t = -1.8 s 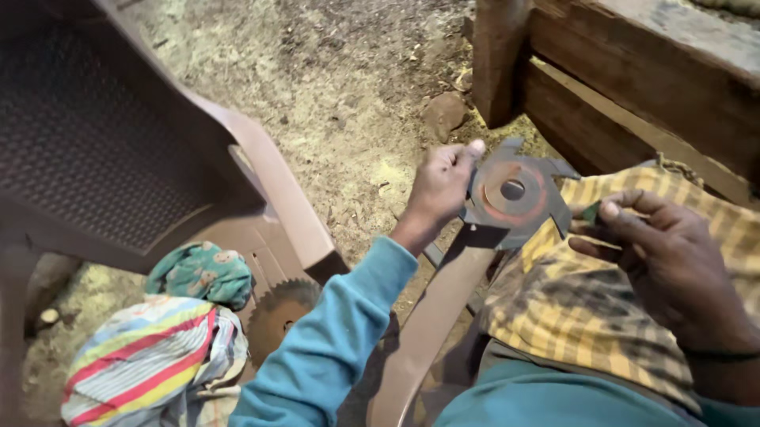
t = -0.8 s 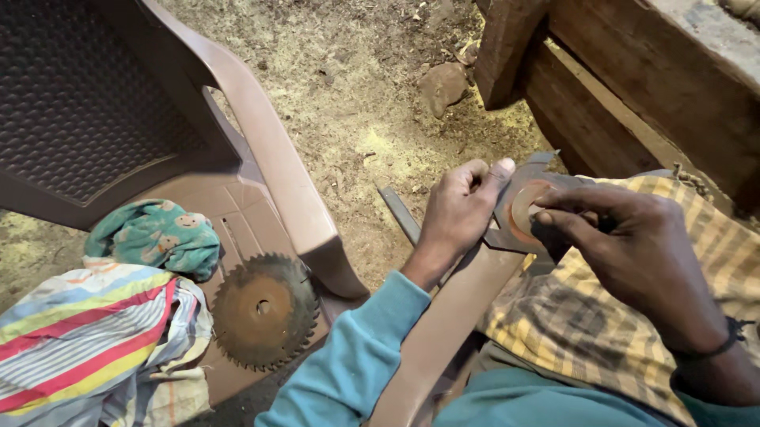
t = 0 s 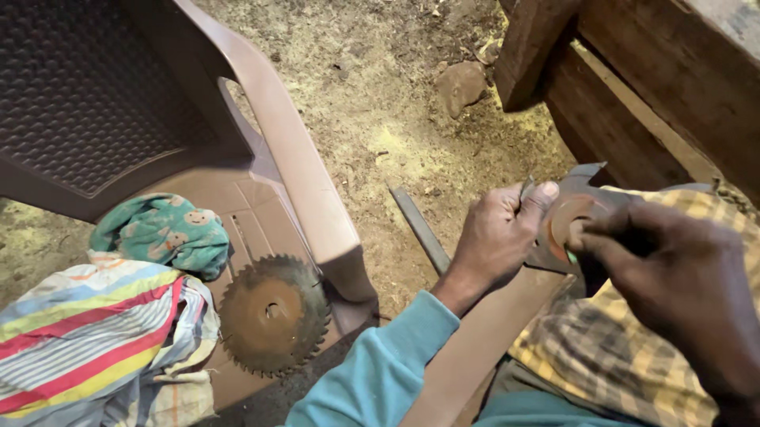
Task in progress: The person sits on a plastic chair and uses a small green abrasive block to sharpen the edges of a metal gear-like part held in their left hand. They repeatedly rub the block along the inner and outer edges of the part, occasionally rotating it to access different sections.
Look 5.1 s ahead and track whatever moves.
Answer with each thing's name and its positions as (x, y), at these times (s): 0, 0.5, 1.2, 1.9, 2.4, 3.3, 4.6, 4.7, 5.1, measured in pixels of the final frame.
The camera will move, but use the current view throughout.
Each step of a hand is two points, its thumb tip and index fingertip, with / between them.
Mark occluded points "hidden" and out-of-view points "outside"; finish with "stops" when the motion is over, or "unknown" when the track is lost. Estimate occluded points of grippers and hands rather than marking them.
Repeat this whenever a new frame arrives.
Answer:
rusty toothed metal cutter disc: (572, 224) (564, 230) (580, 230) (578, 229) (547, 239) (544, 228) (551, 230) (536, 231) (535, 233)
small green abrasive block: (572, 255) (555, 236) (572, 268) (570, 267) (543, 235) (541, 251) (529, 264) (523, 244) (528, 239)
left hand: (550, 185)/(532, 221) (548, 187)/(536, 224) (549, 188)/(537, 222) (546, 186)/(530, 222) (539, 188)/(534, 224) (524, 194)/(517, 233) (521, 192)/(511, 230) (521, 194)/(518, 231) (521, 196)/(526, 229)
right hand: (579, 229)/(587, 221) (568, 225)/(571, 224) (577, 236)/(587, 226) (572, 243)/(580, 234) (562, 224)/(570, 218) (549, 234)/(555, 222) (533, 245)/(538, 237) (536, 237)/(546, 231) (539, 232)/(555, 228)

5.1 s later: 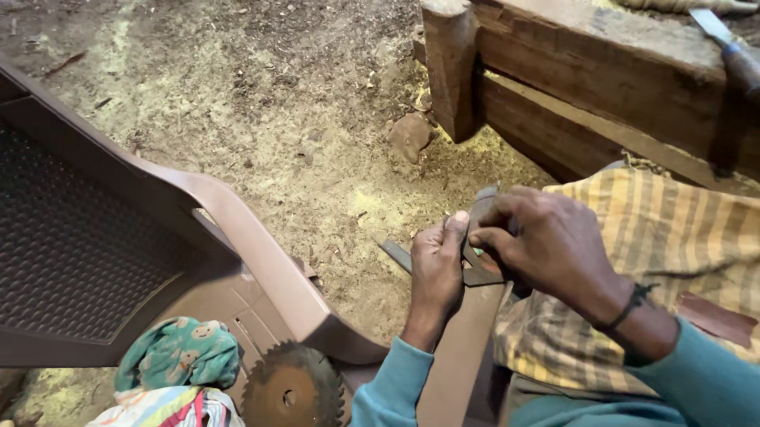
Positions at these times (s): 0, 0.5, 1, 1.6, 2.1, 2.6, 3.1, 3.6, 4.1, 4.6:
rusty toothed metal cutter disc: (484, 243) (501, 236) (490, 241) (488, 239) (489, 233) (492, 233) (490, 234) (494, 232) (487, 236) (494, 237)
small green abrasive block: (477, 250) (504, 264) (481, 237) (488, 235) (496, 249) (492, 247) (491, 250) (499, 258) (484, 256) (506, 265)
right hand: (482, 242)/(496, 234) (494, 247)/(511, 240) (479, 221)/(491, 208) (490, 221)/(503, 211) (490, 237)/(504, 232) (491, 232)/(508, 228) (490, 237)/(503, 230) (491, 241)/(505, 227) (488, 245)/(496, 237) (503, 248)/(500, 213)

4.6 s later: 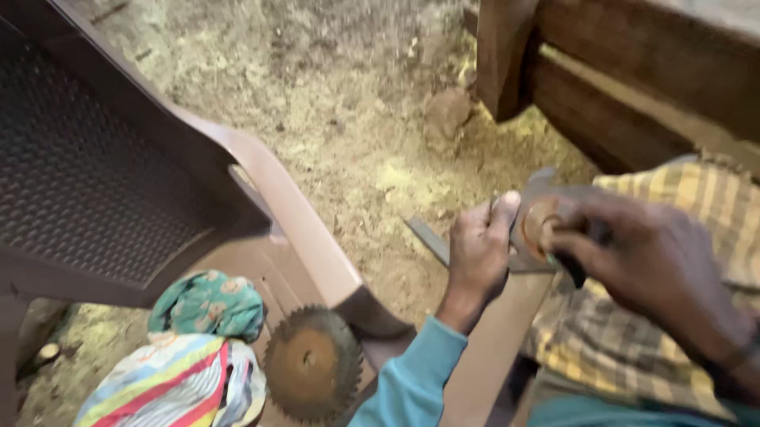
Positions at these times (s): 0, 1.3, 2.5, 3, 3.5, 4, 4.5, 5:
rusty toothed metal cutter disc: (544, 227) (545, 226) (536, 231) (528, 226) (534, 234) (528, 224) (536, 232) (537, 236)
small green abrasive block: (551, 257) (535, 256) (527, 215) (523, 245) (525, 213) (524, 244) (531, 216) (530, 226)
right hand: (550, 240)/(551, 202) (524, 231)/(548, 226) (530, 210)/(545, 203) (525, 221)/(538, 206) (528, 207)/(545, 203) (526, 222)/(541, 211) (532, 211)/(553, 206) (530, 218)/(554, 210)

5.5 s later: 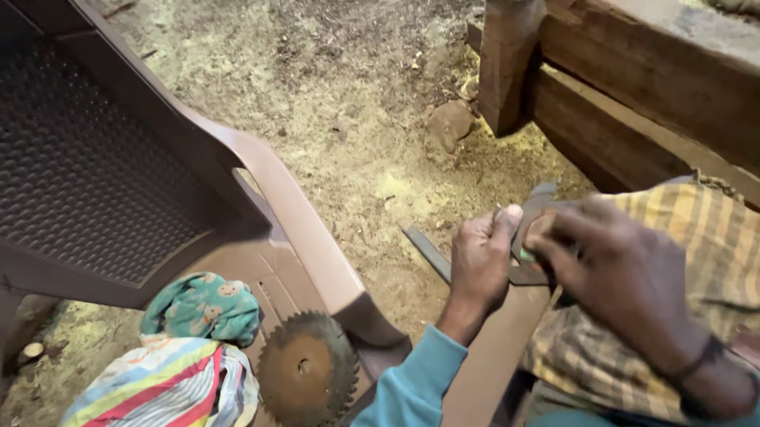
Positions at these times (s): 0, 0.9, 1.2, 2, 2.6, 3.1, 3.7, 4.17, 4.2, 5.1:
rusty toothed metal cutter disc: (538, 231) (557, 241) (560, 239) (561, 238) (563, 236) (556, 240) (553, 243) (547, 245) stops
small green abrasive block: (527, 254) (641, 203) (635, 222) (576, 233) (599, 246) (566, 224) (572, 242) (554, 233) (557, 235) (556, 242)
right hand: (530, 237)/(549, 227) (663, 192)/(655, 185) (636, 214)/(629, 204) (585, 235)/(589, 214) (633, 274)/(592, 232) (600, 255)/(572, 220) (627, 264)/(568, 229) (614, 267)/(563, 230) (619, 269)/(563, 231) (586, 266)/(549, 233)

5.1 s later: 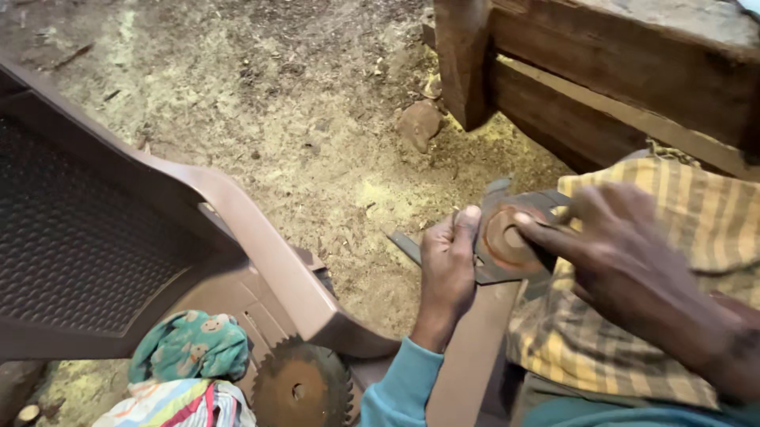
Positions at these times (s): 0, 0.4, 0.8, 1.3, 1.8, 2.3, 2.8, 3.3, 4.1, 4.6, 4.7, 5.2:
small green abrasive block: (524, 231) (518, 229) (510, 221) (537, 243) (508, 224) (514, 226) (542, 240) (548, 242) (522, 229) (508, 226) (527, 235) (494, 246)
left hand: (470, 209)/(486, 238) (469, 208)/(480, 240) (468, 210)/(487, 236) (476, 204)/(477, 232) (480, 198)/(488, 219) (483, 197)/(491, 214) (482, 196)/(488, 212) (478, 196)/(480, 219) (479, 195)/(479, 223) stops
right hand: (557, 251)/(516, 224) (554, 249)/(519, 224) (540, 255)/(519, 225) (562, 247)/(518, 227) (529, 251)/(513, 223) (527, 259)/(506, 226) (574, 261)/(528, 233) (575, 272)/(520, 229) (544, 256)/(512, 221) (525, 254)/(504, 224) (541, 253)/(507, 223) (506, 268)/(490, 245)

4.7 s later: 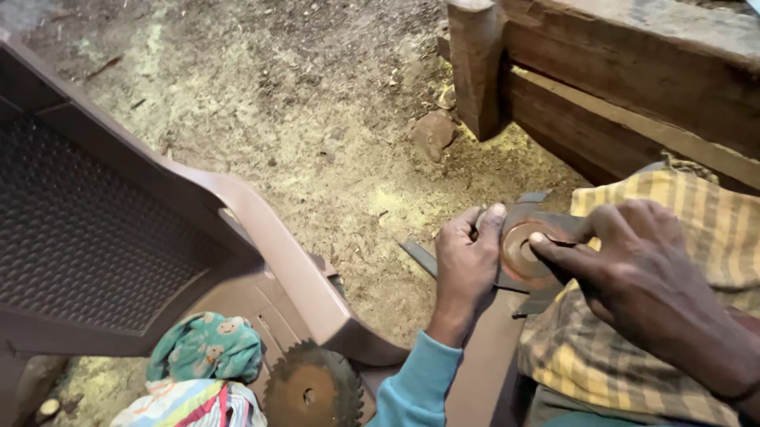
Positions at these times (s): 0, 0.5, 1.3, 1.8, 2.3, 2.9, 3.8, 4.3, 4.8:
rusty toothed metal cutter disc: (530, 250) (525, 243) (528, 243) (526, 240) (533, 247) (531, 244) (531, 242) (543, 250) (545, 253)
small green abrasive block: (543, 249) (508, 260) (523, 255) (524, 253) (525, 259) (521, 257) (521, 255) (659, 178) (670, 185)
left hand: (497, 205)/(496, 235) (499, 205)/(500, 235) (499, 205)/(499, 235) (499, 204)/(498, 235) (499, 205)/(497, 235) (499, 204)/(503, 230) (500, 202)/(502, 230) (500, 204)/(516, 226) (504, 203)/(507, 241)
right hand: (556, 268)/(522, 237) (521, 282)/(505, 258) (559, 292)/(520, 252) (544, 285)/(517, 243) (556, 284)/(516, 247) (559, 293)/(515, 246) (530, 279)/(509, 242) (676, 193)/(661, 170) (655, 222)/(640, 198)

